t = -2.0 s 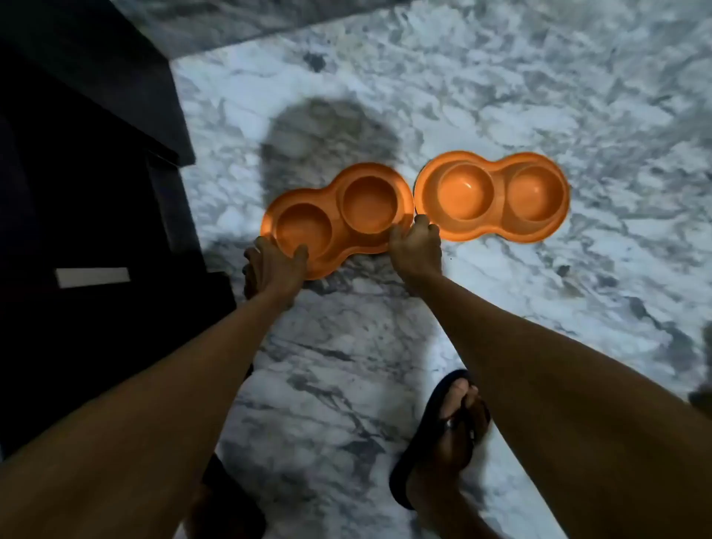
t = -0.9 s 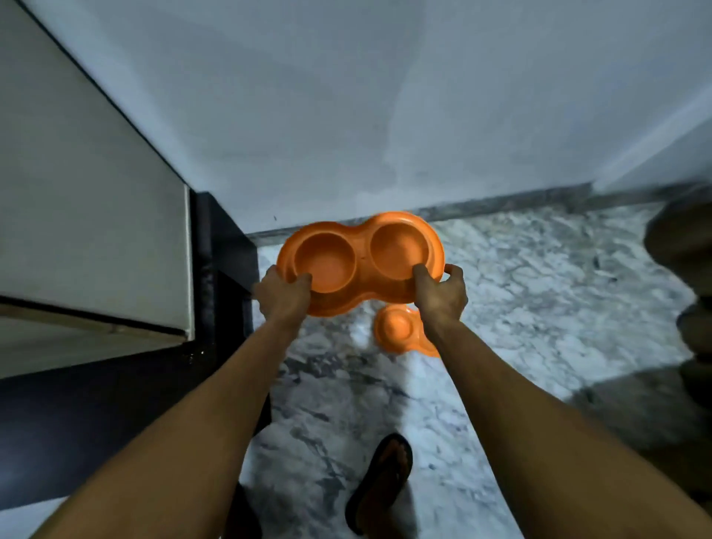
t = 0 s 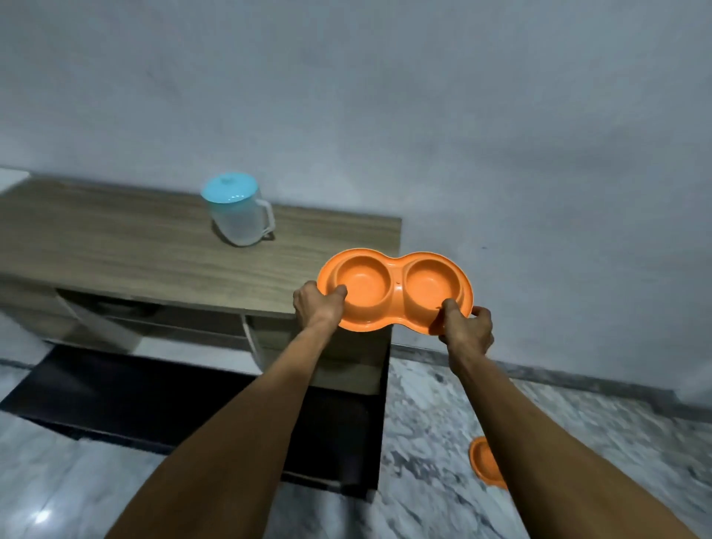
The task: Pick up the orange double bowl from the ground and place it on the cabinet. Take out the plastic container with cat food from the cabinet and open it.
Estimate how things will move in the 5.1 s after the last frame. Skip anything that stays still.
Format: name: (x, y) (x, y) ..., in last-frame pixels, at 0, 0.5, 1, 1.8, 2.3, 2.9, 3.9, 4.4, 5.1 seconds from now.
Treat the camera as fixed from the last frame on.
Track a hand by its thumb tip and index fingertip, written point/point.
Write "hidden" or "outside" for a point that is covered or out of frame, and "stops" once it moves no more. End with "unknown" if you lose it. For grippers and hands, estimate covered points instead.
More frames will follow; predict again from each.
orange double bowl: (395, 291) (221, 273) (149, 262) (166, 243) stops
clear plastic food container: hidden hidden hidden hidden hidden (29, 296) (121, 307) (75, 326) outside
clip-on container lid with label: hidden hidden hidden hidden hidden hidden (120, 295) (78, 315) outside
left hand: (342, 283)/(324, 287) (155, 272)/(144, 279) (87, 258)/(81, 268) (118, 229)/(116, 242) (114, 228)/(109, 247) outside/(5, 298) (93, 303)/(100, 303) (53, 322)/(62, 326) outside
right hand: (447, 298)/(465, 307) (267, 272)/(292, 279) (186, 257)/(212, 269) (188, 241)/(211, 255) (185, 240)/(206, 258) (122, 305)/(141, 313) (134, 300)/(152, 300) (96, 324)/(107, 322) outside/(14, 274)

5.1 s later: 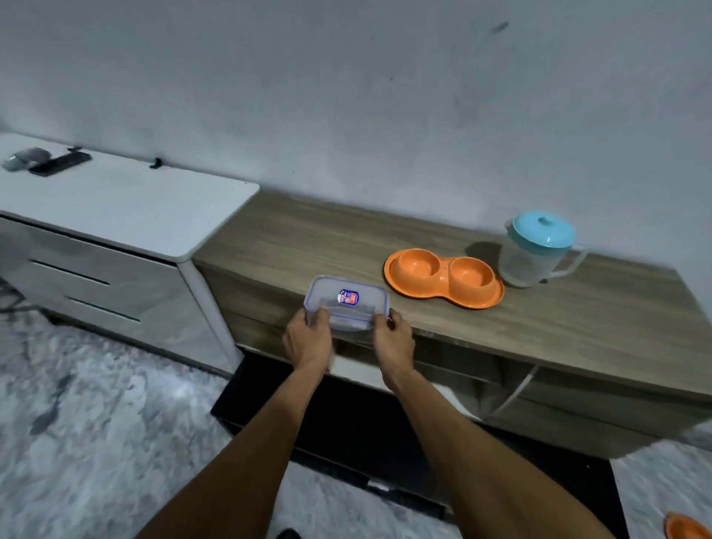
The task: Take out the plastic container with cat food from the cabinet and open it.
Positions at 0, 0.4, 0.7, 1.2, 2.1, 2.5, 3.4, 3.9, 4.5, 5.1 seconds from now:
clear plastic food container: (347, 312) (347, 249) (345, 243) (343, 245) (347, 249) (346, 245) (350, 250) (346, 241) stops
clip-on container lid with label: (347, 298) (350, 238) (349, 236) (348, 241) (351, 247) (352, 244) (353, 245) (352, 242) (355, 220) (366, 223)
left hand: (323, 308)/(324, 314) (332, 240)/(330, 247) (328, 240)/(326, 246) (328, 245)/(327, 249) (325, 214)/(325, 232) (324, 212)/(318, 230) (346, 245)/(333, 247) (322, 230)/(328, 240) (323, 224)/(332, 240) (324, 236)/(327, 240)
right hand: (378, 311)/(375, 307) (373, 248)/(370, 245) (368, 242)/(370, 242) (365, 247)/(371, 245) (383, 227)/(383, 241) (381, 228)/(389, 231) (350, 212)/(362, 231) (376, 238)/(379, 248) (379, 215)/(381, 210) (389, 226)/(387, 222)

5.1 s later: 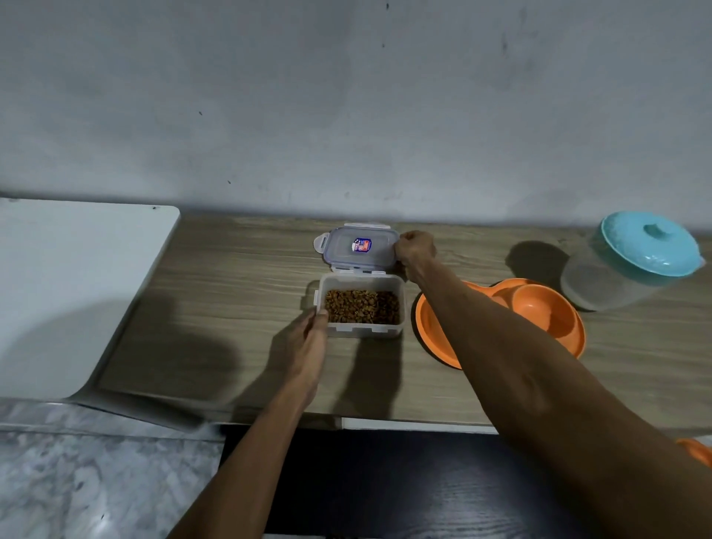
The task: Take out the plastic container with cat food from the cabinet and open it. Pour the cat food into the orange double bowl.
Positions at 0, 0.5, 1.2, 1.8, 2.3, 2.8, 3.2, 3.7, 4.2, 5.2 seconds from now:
orange double bowl: (504, 318) (504, 318) (504, 318) (510, 332) (513, 336) (512, 336) (513, 337) (515, 338) (515, 338) (517, 329)
clear plastic food container: (360, 306) (360, 306) (425, 284) (573, 283) (549, 285) (538, 284) (537, 288) (535, 289) (536, 288) (502, 249)
left hand: (323, 311)/(324, 307) (322, 312)/(328, 315) (358, 306)/(370, 325) (485, 345)/(447, 304) (491, 344)/(454, 310) (483, 345)/(453, 309) (480, 345)/(450, 309) (482, 346)/(451, 306) stops
right hand: (398, 248)/(393, 242) (389, 283)/(400, 294) (467, 285)/(466, 285) (613, 276)/(628, 285) (575, 282)/(602, 283) (557, 291)/(584, 281) (555, 297)/(584, 286) (554, 297)/(583, 286) (555, 296)/(587, 285) (554, 239)/(556, 243)

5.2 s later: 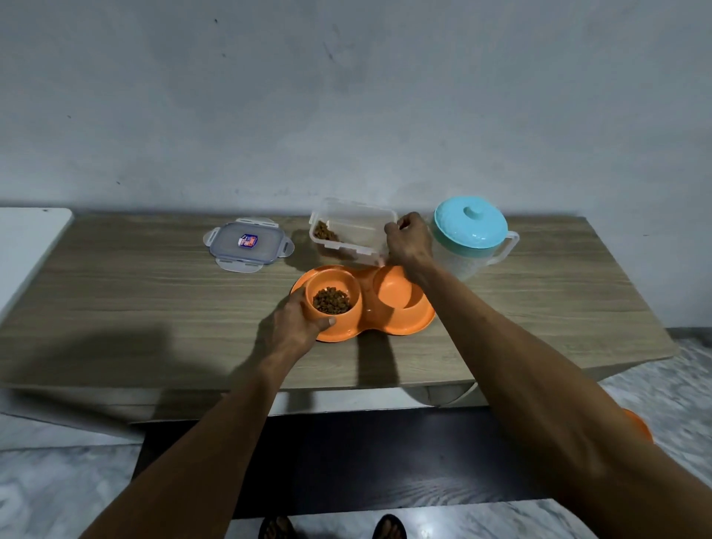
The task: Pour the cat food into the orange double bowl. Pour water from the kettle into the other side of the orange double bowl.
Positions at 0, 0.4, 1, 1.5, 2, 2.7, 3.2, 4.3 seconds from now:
clear plastic food container: (353, 232) (336, 232) stops
left hand: (336, 318)/(313, 287) (332, 319)/(306, 284) (332, 321)/(304, 284) (390, 310)/(362, 267) (406, 311)/(369, 269) stops
right hand: (391, 222)/(395, 225) (367, 219)/(370, 221) (369, 222)/(379, 222) (494, 191)/(485, 193) (509, 223)/(496, 237) (497, 210)/(504, 227) (476, 203)/(491, 221) (465, 187)/(480, 210)

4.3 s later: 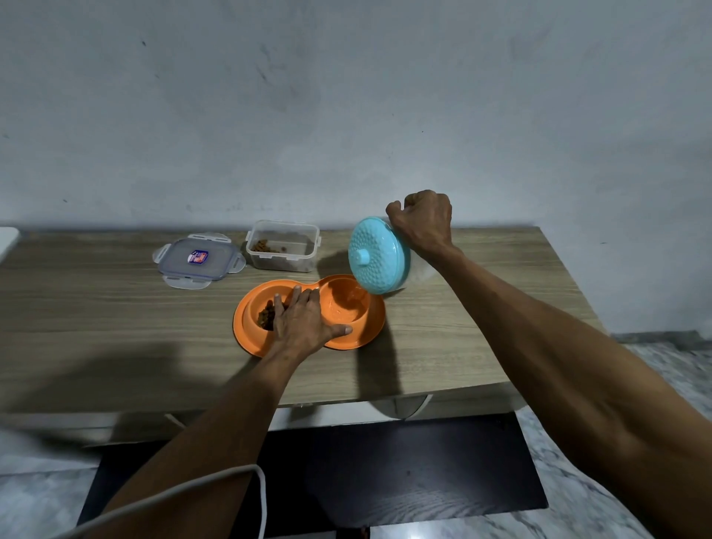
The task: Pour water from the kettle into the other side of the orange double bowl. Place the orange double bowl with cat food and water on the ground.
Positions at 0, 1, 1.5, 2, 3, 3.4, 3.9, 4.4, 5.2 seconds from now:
orange double bowl: (311, 313) (311, 314) (312, 314) (311, 314) (312, 312) (313, 311) (313, 314) (311, 320) (547, 387)
clear pitcher with blue lid: (392, 256) (388, 256) (386, 256) (385, 258) (410, 248) stops
left hand: (351, 325)/(318, 285) (351, 326)/(317, 286) (350, 325)/(317, 286) (350, 325)/(318, 285) (349, 324)/(318, 287) (351, 324)/(317, 287) (275, 302)/(241, 298) (264, 316)/(248, 330) (490, 361)/(455, 357)
right hand: (399, 201)/(412, 224) (392, 200)/(403, 224) (390, 199)/(403, 222) (391, 203)/(402, 227) (444, 229)/(447, 238) (444, 226)/(444, 240) (401, 286)/(408, 302) (365, 310)/(385, 322) (650, 422)/(655, 439)

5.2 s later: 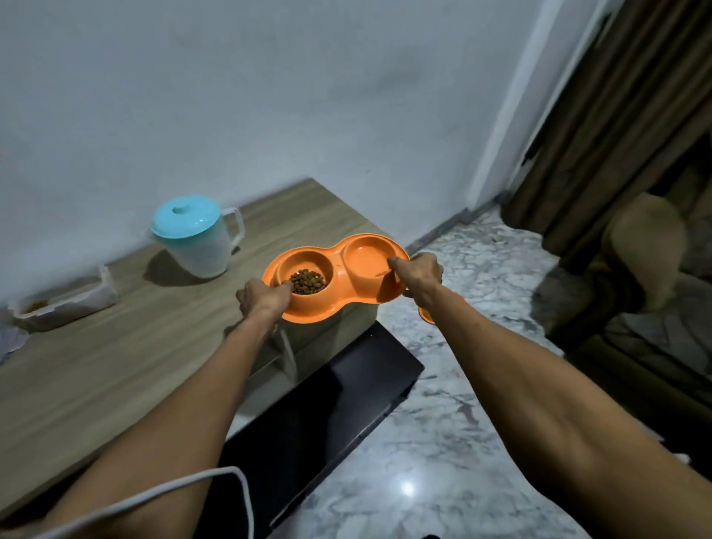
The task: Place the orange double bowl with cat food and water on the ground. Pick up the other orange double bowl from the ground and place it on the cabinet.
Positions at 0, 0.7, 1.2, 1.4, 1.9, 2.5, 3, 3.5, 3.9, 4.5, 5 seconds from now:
orange double bowl: (336, 276) (484, 214) (468, 197) (447, 214) (412, 289) (402, 324) stops
orange double bowl: (426, 316) (426, 316) (426, 316) (426, 316) (426, 316) (426, 316) (426, 316) (426, 316) (442, 312) (441, 278) (435, 199)
left hand: (290, 280)/(274, 295) (449, 212)/(430, 225) (440, 199)/(429, 210) (424, 219)/(418, 228) (396, 298)/(394, 304) (387, 336)/(388, 338) (389, 338)/(387, 341) (425, 316)/(423, 321) (438, 313)/(430, 326) (439, 276)/(425, 283) (430, 202)/(421, 201)
right hand: (388, 258)/(403, 268) (530, 201)/(535, 213) (500, 186)/(507, 192) (474, 206)/(478, 209) (430, 279)/(434, 279) (416, 316)/(419, 317) (417, 321)/(419, 321) (445, 296)/(447, 297) (461, 300)/(464, 295) (464, 260)/(465, 259) (468, 172)/(468, 175)

